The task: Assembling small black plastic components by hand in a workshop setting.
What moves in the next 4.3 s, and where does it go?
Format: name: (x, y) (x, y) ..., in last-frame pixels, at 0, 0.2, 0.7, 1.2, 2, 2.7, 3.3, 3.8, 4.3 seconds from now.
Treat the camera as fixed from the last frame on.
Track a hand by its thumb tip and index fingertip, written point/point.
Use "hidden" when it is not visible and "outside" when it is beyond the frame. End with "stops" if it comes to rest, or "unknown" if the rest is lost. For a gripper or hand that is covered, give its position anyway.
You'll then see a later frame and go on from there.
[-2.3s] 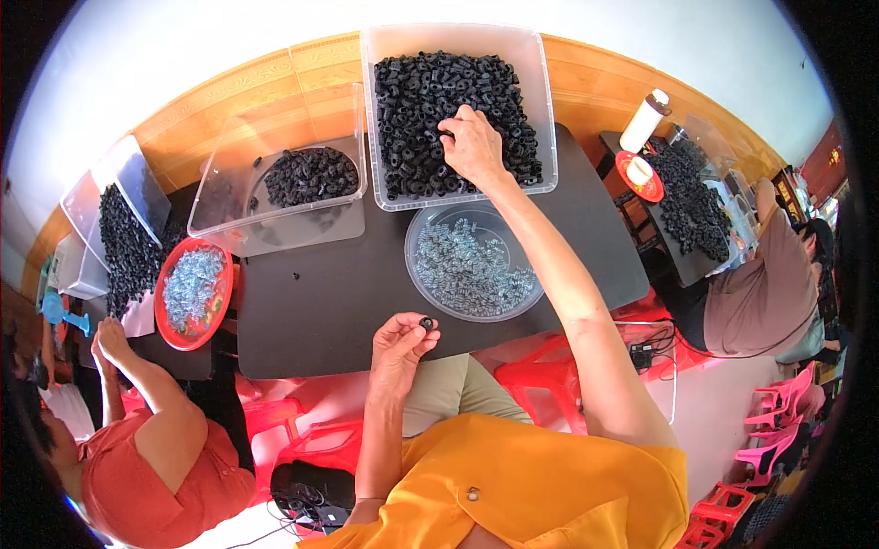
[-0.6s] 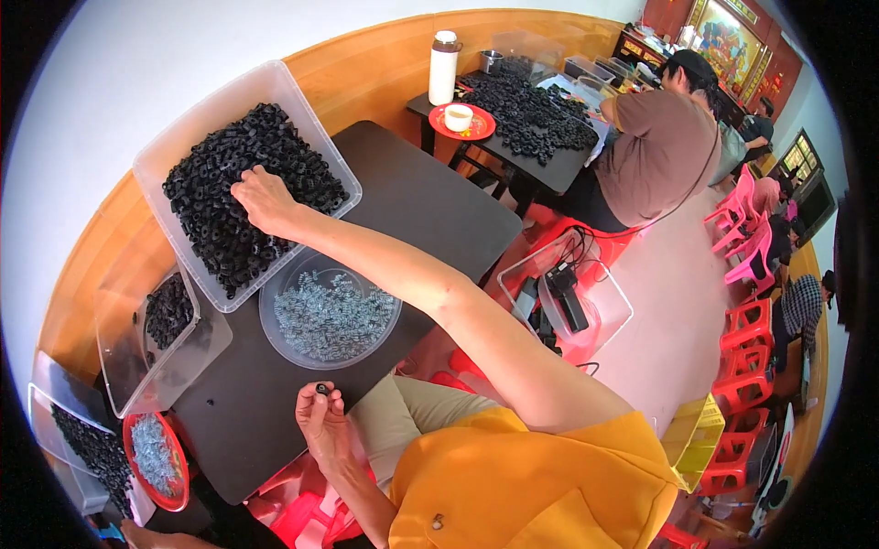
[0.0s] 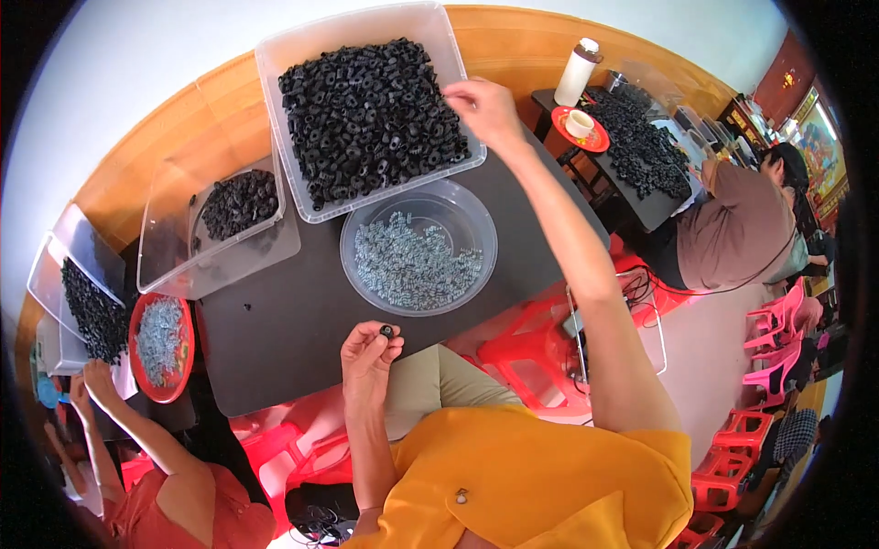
clear round plastic bowl of springs: (419, 248) (419, 248) (422, 248) (561, 216) (608, 192) (574, 195) (547, 202) stops
small black plastic part: (389, 331) (387, 327) (363, 328) (366, 325) (366, 326) (364, 329) (362, 329) (360, 329) (385, 311)
left hand: (381, 335)/(379, 326) (379, 331)/(378, 322) (358, 331)/(356, 320) (361, 329)/(359, 318) (360, 331)/(357, 321) (360, 333)/(356, 323) (357, 333)/(353, 322) (356, 334)/(353, 322) (378, 315)/(378, 306)
right hand: (452, 101)/(448, 93) (508, 168)/(507, 162) (482, 237)/(481, 223) (607, 238)/(601, 228) (631, 237)/(631, 231) (607, 234)/(609, 228) (598, 226)/(587, 233) (588, 224)/(590, 220) (571, 178)/(570, 168)

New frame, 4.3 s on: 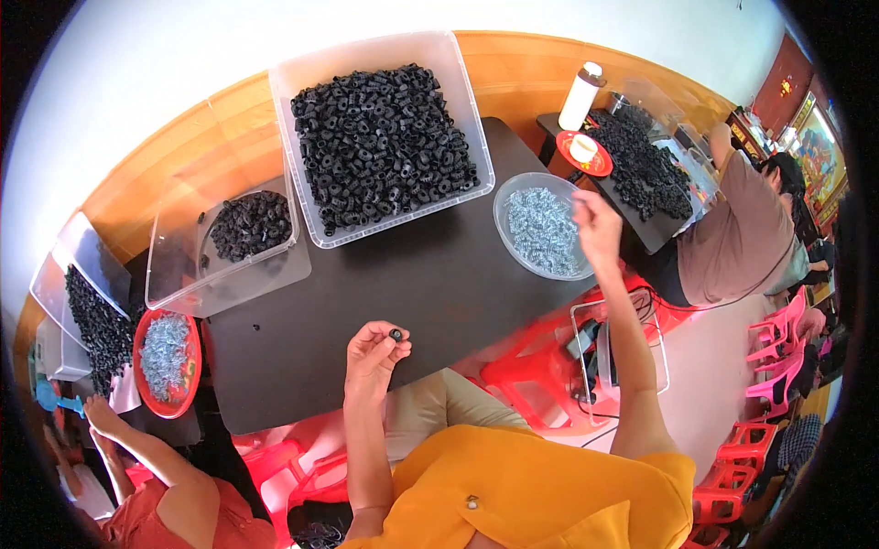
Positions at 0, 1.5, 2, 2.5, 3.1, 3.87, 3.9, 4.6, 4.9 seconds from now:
small black plastic part: (397, 335) (403, 333) (396, 333) (397, 332) (414, 330) (416, 336) (416, 337) (425, 339) (413, 334)
left hand: (390, 338)/(390, 330) (398, 336)/(397, 329) (393, 336)/(392, 327) (391, 337)/(391, 328) (408, 335)/(407, 326) (413, 341)/(411, 328) (413, 342)/(412, 328) (423, 341)/(420, 337) (412, 335)/(410, 331)
right hand: (579, 204)/(578, 194) (408, 134)/(404, 135) (391, 145)/(395, 133) (395, 139)/(393, 135) (431, 325)/(423, 319) (429, 329)/(422, 324) (428, 329)/(421, 324) (434, 330)/(431, 330) (426, 325)/(423, 322)

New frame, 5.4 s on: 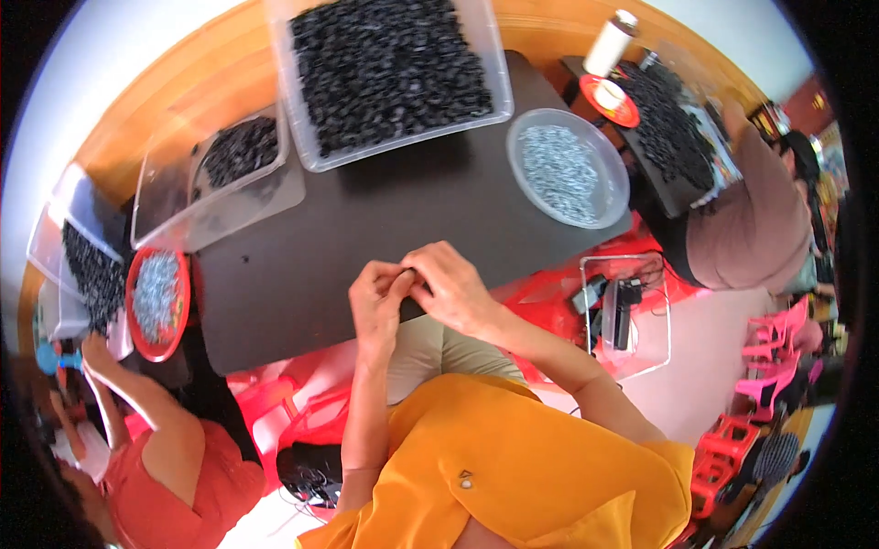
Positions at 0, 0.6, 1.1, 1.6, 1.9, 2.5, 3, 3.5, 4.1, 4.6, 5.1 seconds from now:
left hand: (406, 273)/(403, 272) (400, 276)/(398, 278) (331, 269)/(327, 262) (192, 181)/(181, 173) (464, 210)/(463, 186) (522, 192)/(504, 150) (521, 193)/(503, 151) (527, 201)/(505, 160) stops
right hand: (416, 283)/(411, 264) (413, 288)/(403, 281) (434, 283)/(433, 258) (488, 248)/(489, 239) (562, 182)/(562, 162) (587, 174)/(589, 157) (581, 181)/(578, 164) (560, 179)/(557, 166) (603, 144)/(600, 130) (585, 168)/(582, 157) (603, 153)/(595, 143)

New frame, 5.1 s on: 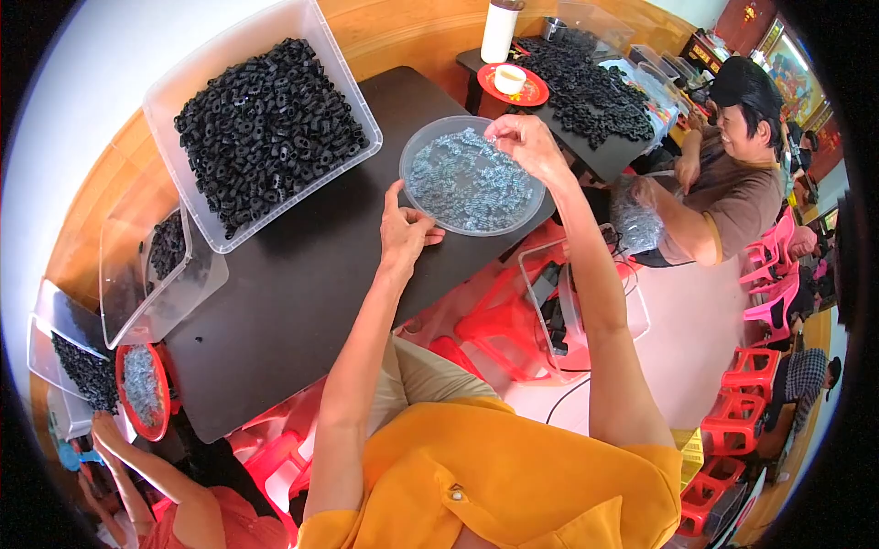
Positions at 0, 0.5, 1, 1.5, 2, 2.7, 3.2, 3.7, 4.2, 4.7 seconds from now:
small tangle of metal springs: (488, 140) (490, 132) (472, 135) (468, 131) (468, 162) (464, 170) hidden hidden hidden hidden
left hand: (430, 223)/(403, 184) (443, 190)/(427, 159) (472, 147)/(472, 139) (461, 133)/(460, 138) (458, 158)/(459, 157) (455, 180)/(456, 166) (374, 269)/(366, 247) (354, 307)/(347, 292) stops
right hand: (501, 145)/(488, 137) (501, 136)/(488, 121) (479, 146)/(479, 124) (472, 138)/(473, 117) (472, 163)/(471, 156) (469, 174)/(472, 167) (488, 223)/(490, 220) (496, 251)/(500, 245) (503, 257)/(506, 254) (505, 253)/(507, 252)

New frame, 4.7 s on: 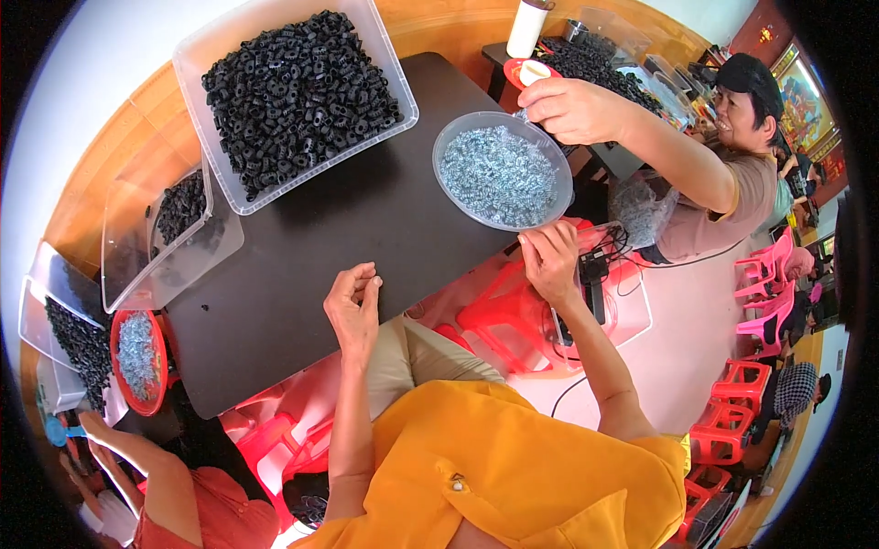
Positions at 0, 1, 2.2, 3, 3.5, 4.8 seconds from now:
clear round plastic bowl of springs: (503, 172) (503, 172) (504, 172) (470, 190) stops
left hand: (372, 279)/(371, 266) (372, 279)/(371, 267) (379, 277)/(376, 265) (382, 278)/(379, 264) (389, 278)/(386, 266) (348, 290)/(342, 279)
right hand: (527, 235)/(530, 234) (527, 207)/(531, 200) (571, 182)/(575, 172) (419, 149)/(414, 139) (320, 133)/(323, 127) (300, 80)/(300, 78)

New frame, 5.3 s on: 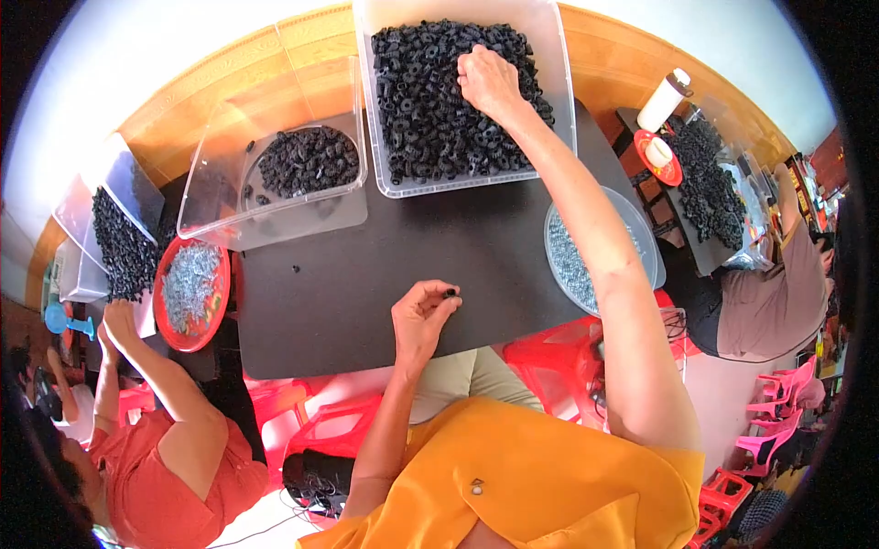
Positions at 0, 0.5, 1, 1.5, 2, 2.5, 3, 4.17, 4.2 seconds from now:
clear round plastic bowl of springs: (602, 251) (602, 251) (599, 254) (585, 255) (551, 267) stops
small black plastic part: (450, 292) (441, 296) (549, 280) (522, 246) (523, 245) (520, 241) (525, 244) (522, 260) (520, 260)
small metal spring: hidden hidden hidden (575, 239) (538, 242) (533, 246) hidden hidden hidden
left hand: (455, 300)/(451, 288) (444, 303)/(440, 291) (549, 286)/(548, 272) (521, 251)/(520, 242) (523, 253)/(520, 239) (526, 247)/(519, 239) (533, 250)/(525, 240) (528, 269)/(521, 256) (527, 270)/(520, 256)
right hand: (463, 76)/(468, 74) (608, 192)/(603, 202) (582, 250)/(584, 243) (583, 241)/(578, 235) (546, 243)/(548, 241) (544, 243)/(540, 243) (554, 243)/(551, 244) (560, 260)/(555, 253) (561, 262)/(555, 256)

